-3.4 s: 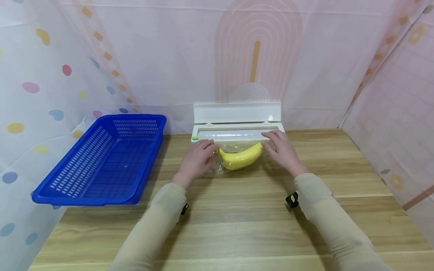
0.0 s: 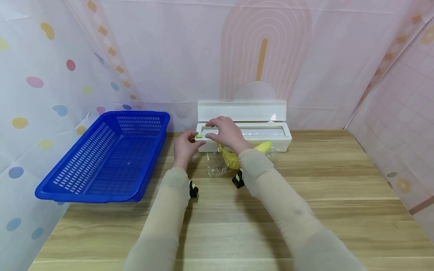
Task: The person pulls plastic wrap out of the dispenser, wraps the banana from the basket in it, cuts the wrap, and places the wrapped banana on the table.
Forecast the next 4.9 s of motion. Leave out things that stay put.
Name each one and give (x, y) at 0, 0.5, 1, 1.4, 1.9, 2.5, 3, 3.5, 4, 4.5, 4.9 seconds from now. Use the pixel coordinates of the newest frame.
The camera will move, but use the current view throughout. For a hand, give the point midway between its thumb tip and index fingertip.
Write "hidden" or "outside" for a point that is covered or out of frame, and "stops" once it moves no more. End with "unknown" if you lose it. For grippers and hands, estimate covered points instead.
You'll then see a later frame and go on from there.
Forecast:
right hand: (196, 131) (192, 132) (190, 133) (188, 135) (188, 136) (188, 136) (190, 137) (193, 137) (198, 136) (207, 136) (220, 135)

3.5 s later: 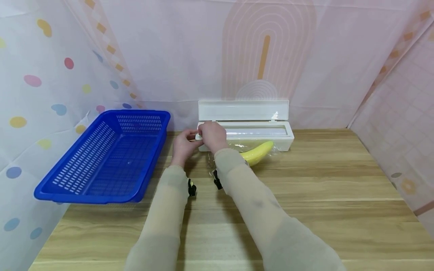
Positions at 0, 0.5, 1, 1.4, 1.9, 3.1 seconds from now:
right hand: (194, 137) (199, 136) (208, 136) (222, 135) (232, 134) unknown

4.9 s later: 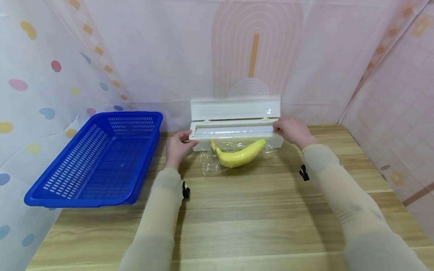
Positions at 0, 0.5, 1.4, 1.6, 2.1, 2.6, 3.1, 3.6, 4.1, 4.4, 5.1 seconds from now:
yellow banana bunch: (239, 156) (239, 156) (239, 156) (239, 156) (239, 156) (239, 156) (239, 156) (245, 163) (254, 175) stops
clear plastic wrap sheet: (235, 151) (235, 151) (235, 151) (235, 151) (235, 151) (235, 151) (236, 150) (238, 154) (246, 167) (247, 168) (249, 173)
left hand: (186, 136) (186, 136) (186, 136) (186, 136) (188, 136) (191, 138) (191, 136) (194, 140) (198, 151) (199, 152) (201, 164)
right hand: (267, 133) (272, 132) (266, 134) (265, 135) (260, 135) (258, 135) (260, 136) (263, 139) (272, 148) (276, 148) (280, 159)

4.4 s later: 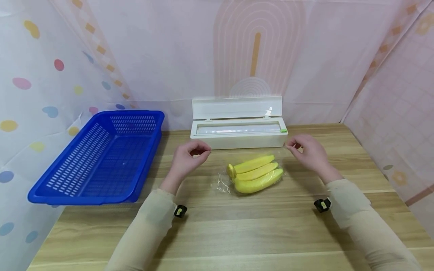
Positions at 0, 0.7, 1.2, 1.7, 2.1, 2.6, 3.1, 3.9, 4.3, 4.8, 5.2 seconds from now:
clear plastic wrap sheet: (248, 167) (251, 172) (251, 174) stops
left hand: (200, 151) (203, 163) (206, 172) (208, 177) (210, 177) (211, 178) (207, 181) (222, 164) stops
right hand: (277, 147) (282, 159) (281, 166) (277, 171) (276, 174) (274, 177) (280, 177) (264, 160) (246, 163) (234, 163) (233, 167)

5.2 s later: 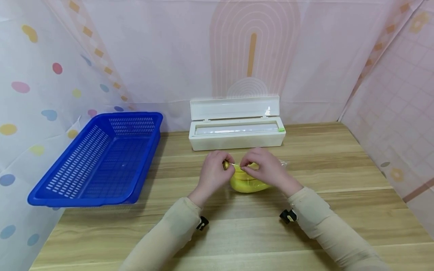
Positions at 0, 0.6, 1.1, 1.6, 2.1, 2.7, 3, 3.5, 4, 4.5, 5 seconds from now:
yellow banana bunch: (252, 176) (250, 177) (249, 176) (250, 175) (252, 179) (251, 182) (249, 182) stops
clear plastic wrap sheet: (252, 176) (251, 176) (252, 174) (253, 173) (254, 179) (258, 186) (255, 186) (253, 190) stops
left hand: (222, 165) (222, 173) (219, 178) (220, 178) (216, 170) (218, 159) (220, 157) (226, 158) (225, 156) (222, 160) (226, 162)
right hand: (231, 167) (228, 175) (228, 179) (237, 182) (254, 166) (260, 161) (259, 161) (258, 163) (255, 164) (246, 160) (237, 158)

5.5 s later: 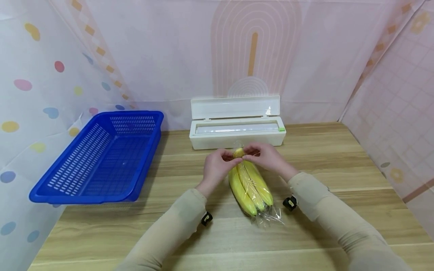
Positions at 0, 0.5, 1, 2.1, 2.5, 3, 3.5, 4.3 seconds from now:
yellow banana bunch: (249, 184) (246, 183) (242, 180) (240, 181) (238, 178) stops
clear plastic wrap sheet: (252, 188) (248, 185) (244, 181) (241, 178) (239, 174) stops
right hand: (233, 155) (232, 152) (231, 152) (231, 158) (232, 161) (233, 165) (232, 161) (237, 159)

